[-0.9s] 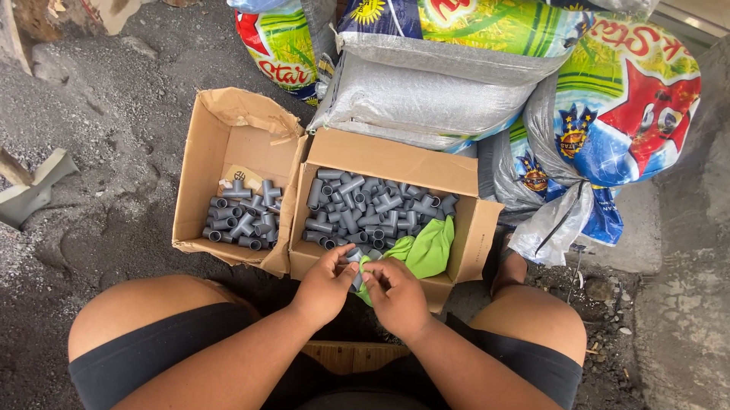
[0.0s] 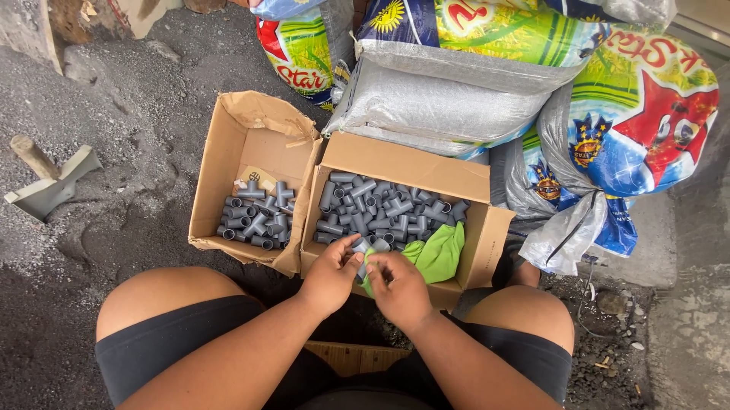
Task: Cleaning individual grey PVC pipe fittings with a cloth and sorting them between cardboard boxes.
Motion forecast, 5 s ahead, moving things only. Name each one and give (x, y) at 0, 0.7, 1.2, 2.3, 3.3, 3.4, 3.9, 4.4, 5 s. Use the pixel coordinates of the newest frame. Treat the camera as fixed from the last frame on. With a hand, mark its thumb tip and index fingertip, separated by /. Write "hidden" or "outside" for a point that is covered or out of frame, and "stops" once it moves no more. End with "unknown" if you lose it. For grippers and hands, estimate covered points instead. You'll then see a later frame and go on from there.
grey PVC tee fitting: (364, 253) (377, 248) (372, 253) (377, 253) (371, 261) (373, 254) (372, 254) (371, 256) (373, 266)
left hand: (355, 256)/(356, 238) (368, 249)/(368, 231) (368, 249)/(368, 232) (367, 253)/(369, 236) (369, 258)/(369, 239) (365, 258)/(367, 238) (363, 256)/(364, 239) (366, 256)/(361, 237) (372, 265)/(374, 250)
right hand: (372, 266)/(371, 257) (379, 272)/(376, 247) (390, 265)/(385, 241) (378, 275)/(375, 254) (386, 266)/(385, 251) (376, 272)/(373, 257) (381, 268)/(376, 255) (388, 262)/(385, 247) (382, 266)/(381, 249)

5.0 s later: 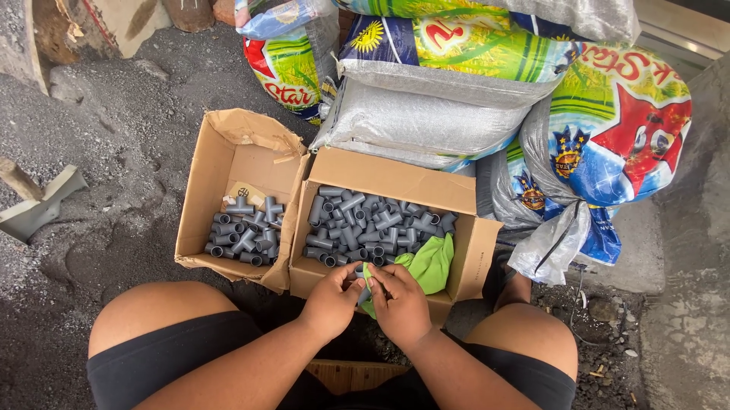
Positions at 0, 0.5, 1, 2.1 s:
right hand: (372, 281)/(370, 264) (378, 277)/(378, 262) (370, 286)/(369, 272) (387, 273)/(386, 266)

